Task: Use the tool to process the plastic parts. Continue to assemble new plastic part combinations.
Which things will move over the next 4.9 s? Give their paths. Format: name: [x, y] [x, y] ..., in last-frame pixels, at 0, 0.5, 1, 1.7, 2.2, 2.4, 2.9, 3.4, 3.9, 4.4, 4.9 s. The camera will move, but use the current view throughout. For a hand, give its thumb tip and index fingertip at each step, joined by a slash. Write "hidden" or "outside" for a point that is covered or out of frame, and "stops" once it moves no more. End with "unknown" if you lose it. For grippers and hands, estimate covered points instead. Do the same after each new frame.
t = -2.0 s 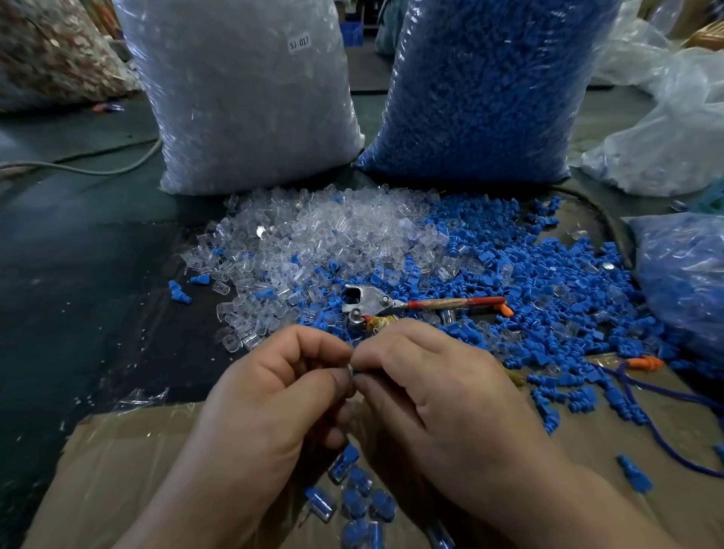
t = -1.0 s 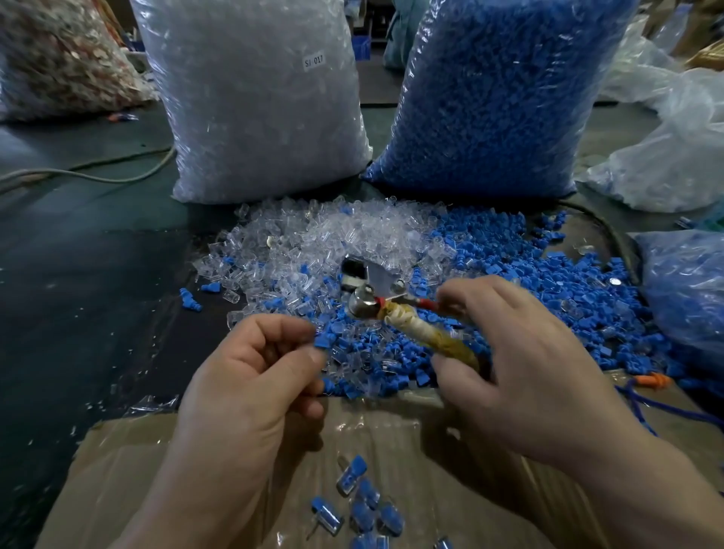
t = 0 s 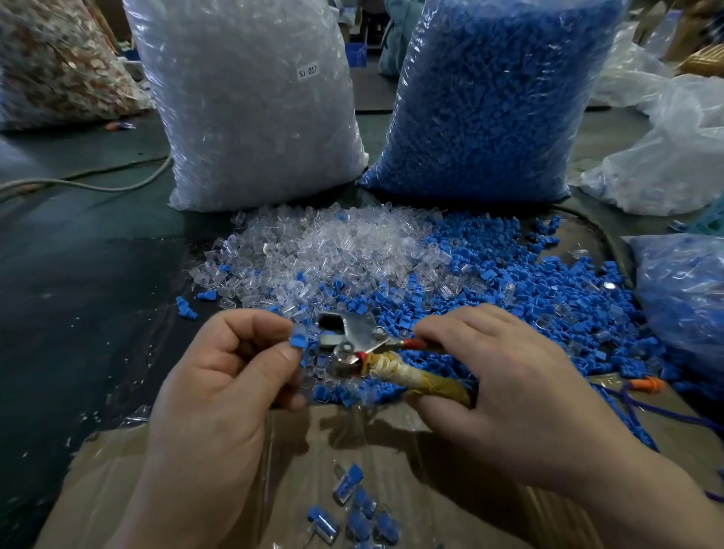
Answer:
pliers with red and yellow handles: [394, 357] [404, 335] [406, 331] [406, 331] [406, 331] [406, 331] [406, 331] [406, 331] [406, 331] [396, 318] [410, 333]
blue and clear plastic assembly: [297, 341] [344, 374] [362, 387] [358, 457] [354, 475] stops
left hand: [294, 354]/[290, 332] [338, 374]/[342, 355] [345, 381]/[357, 378] [360, 468]/[364, 440] [354, 400]/[336, 344] [354, 406]/[351, 375] [338, 375]/[349, 357] [363, 378]/[356, 384] [339, 364]/[332, 367] [314, 353]/[314, 352] [340, 380]/[341, 381]
right hand: [407, 396]/[406, 347] [395, 357]/[415, 313] [382, 380]/[388, 391] [364, 421]/[410, 399] [366, 385]/[374, 381] [361, 387]/[362, 376] [376, 367]/[364, 356] [353, 391]/[357, 360] [341, 395]/[340, 358] [394, 371]/[378, 355] [354, 407]/[327, 373]

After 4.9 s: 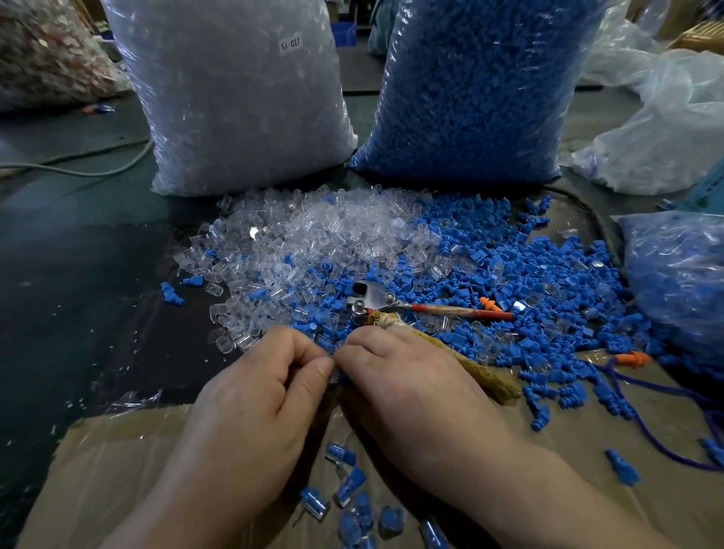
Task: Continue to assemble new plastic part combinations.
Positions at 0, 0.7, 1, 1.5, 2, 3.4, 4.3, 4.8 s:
pliers with red and yellow handles: [397, 314] [397, 314] [397, 314] [397, 314] [399, 314] [380, 342] [377, 306] [394, 313]
blue and clear plastic assembly: hidden [326, 361] [342, 360] [338, 359] [316, 348] [298, 330] [340, 367] [348, 371]
left hand: [326, 360]/[327, 362] [317, 340]/[317, 343] [333, 364]/[336, 355] [363, 393]/[355, 364] [326, 367]/[318, 348] [292, 352]/[299, 321] [341, 370]/[348, 348] [334, 336]/[336, 381]
right hand: [341, 388]/[314, 355] [352, 377]/[338, 362] [356, 357]/[355, 335] [354, 358]/[337, 347] [406, 344]/[425, 269] [390, 383]/[381, 329] [350, 359]/[366, 333] [355, 368]/[371, 382]

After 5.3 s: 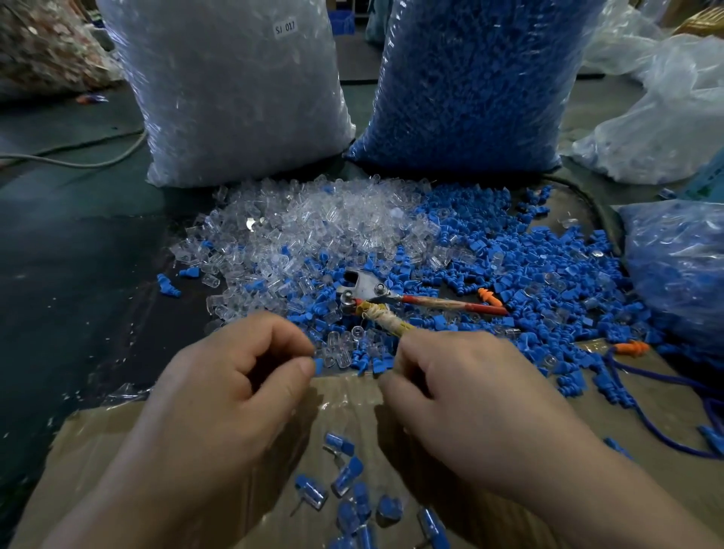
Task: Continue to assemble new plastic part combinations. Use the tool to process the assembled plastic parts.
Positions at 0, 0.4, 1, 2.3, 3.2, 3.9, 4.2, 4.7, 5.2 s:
pliers with red and yellow handles: [387, 308] [387, 308] [387, 308] [387, 308] [387, 308] [388, 273] [358, 329] [364, 333] [370, 329]
blue and clear plastic assembly: [317, 364] [350, 419] [345, 432] stops
blue and clear plastic assembly: hidden hidden hidden [342, 345] [333, 338] [302, 326] [283, 326] [283, 323] [287, 317]
left hand: [319, 367]/[321, 348] [367, 437]/[373, 389] [341, 370]/[336, 334] [342, 371]/[337, 309] [342, 373]/[331, 340] [298, 344]/[300, 326] [280, 345]/[286, 318] [288, 340]/[285, 319] [284, 328]/[279, 311]
right hand: [376, 365]/[407, 382] [331, 364]/[361, 336] [363, 355]/[345, 345] [345, 347]/[339, 316] [354, 350]/[335, 305] [404, 318]/[404, 262] [389, 365]/[372, 304] [393, 378]/[367, 303] [394, 367]/[381, 310]

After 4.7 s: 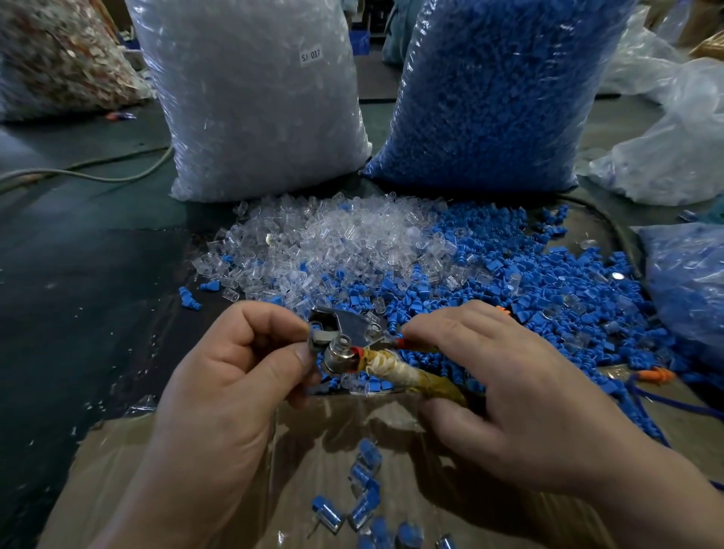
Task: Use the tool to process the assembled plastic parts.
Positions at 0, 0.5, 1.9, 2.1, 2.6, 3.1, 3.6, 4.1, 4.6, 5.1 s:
pliers with red and yellow handles: [391, 355] [396, 351] [417, 321] stops
blue and clear plastic assembly: [311, 343] [314, 336] [365, 385] [351, 418] [400, 462] stops
clear plastic shell: hidden hidden hidden hidden hidden hidden [331, 356] [336, 360] [351, 366] [342, 368]
left hand: [316, 360]/[315, 339] [311, 347]/[308, 330] [369, 400]/[362, 371] [360, 409]/[359, 399] [350, 387]/[341, 360] [355, 384]/[354, 375] [333, 364]/[342, 348] [341, 365]/[343, 351] [346, 353]/[350, 375] [333, 361]/[337, 364]
right hand: [419, 401]/[393, 324] [420, 390]/[405, 331] [394, 364]/[416, 418] [385, 394]/[409, 382] [345, 394]/[370, 349] [377, 373]/[384, 377] [376, 358]/[379, 366] [370, 358]/[373, 358] [370, 378]/[370, 358] [668, 323]/[664, 330]

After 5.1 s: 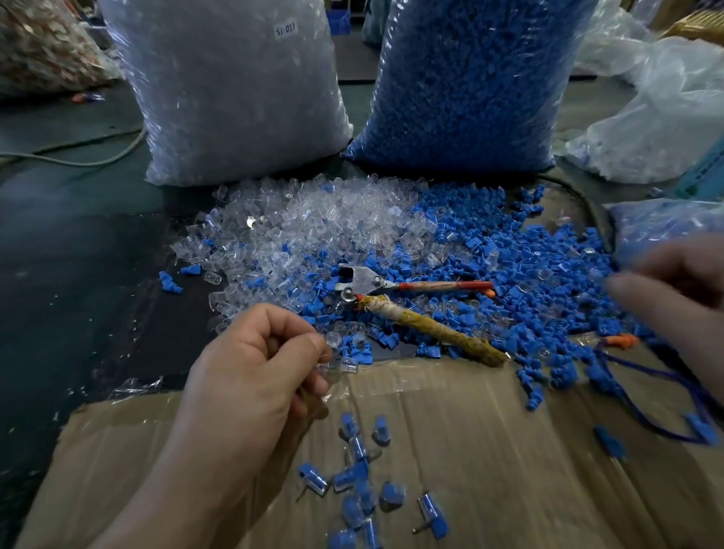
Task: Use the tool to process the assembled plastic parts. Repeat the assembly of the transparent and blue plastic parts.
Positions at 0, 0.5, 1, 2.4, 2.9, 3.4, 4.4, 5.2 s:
pliers with red and yellow handles: [389, 298] [389, 298] [389, 298] [389, 298] [382, 296] [355, 311] [366, 317] [395, 295]
clear plastic shell: [324, 343] [341, 347] [335, 339] [342, 350] [330, 341] [283, 310] [289, 313] [341, 349]
small blue plastic part: [609, 443] hidden hidden [358, 354] [336, 337] hidden hidden [346, 346]
left hand: [314, 337]/[318, 339] [333, 351]/[339, 332] [338, 353]/[326, 328] [345, 357]/[341, 340] [330, 347]/[331, 337] [290, 316]/[291, 309] [282, 328]/[287, 308] [340, 347]/[341, 325]
right hand: [625, 286]/[624, 295] [553, 423]/[558, 427] [365, 339]/[354, 337] [357, 359]/[339, 334] [399, 324]/[412, 271] [387, 349]/[384, 292] [387, 363]/[382, 309] [385, 325]/[400, 285]

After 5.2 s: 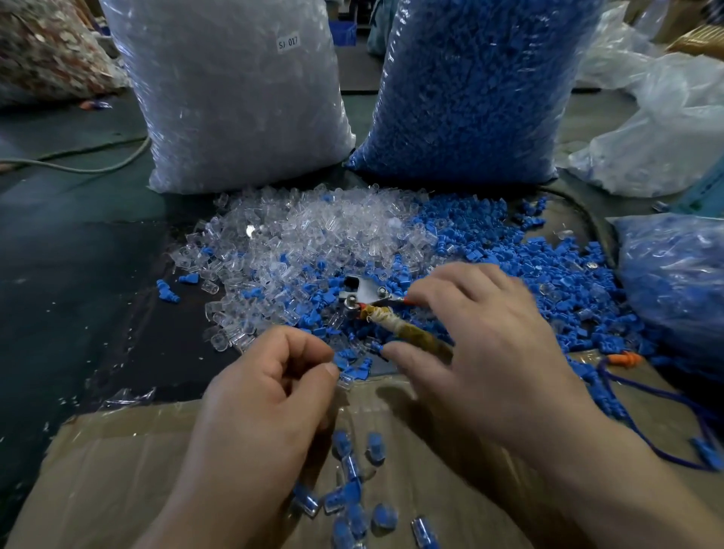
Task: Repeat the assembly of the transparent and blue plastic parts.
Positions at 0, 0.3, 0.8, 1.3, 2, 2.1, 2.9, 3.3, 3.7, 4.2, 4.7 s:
clear plastic shell: [336, 364] [357, 365] [356, 376] [340, 408] [315, 457] stops
small blue plastic part: [340, 362] [360, 363] hidden hidden [329, 457] stops
left hand: [335, 361]/[336, 339] [363, 371]/[365, 352] [359, 388]/[357, 374] [351, 443]/[341, 437] [340, 386]/[342, 379] [330, 380]/[339, 370] [302, 344]/[309, 334] [336, 369]/[334, 340] [348, 376]/[348, 346] [347, 383]/[353, 353] [347, 390]/[339, 351]
right hand: [381, 340]/[398, 298] [360, 373]/[365, 373] [360, 361]/[369, 405] [342, 382]/[360, 341] [349, 367]/[370, 376] [357, 364]/[365, 372] [360, 343]/[351, 330] [360, 359]/[335, 341] [357, 365]/[343, 354] [352, 366]/[342, 364] [396, 343]/[413, 270]

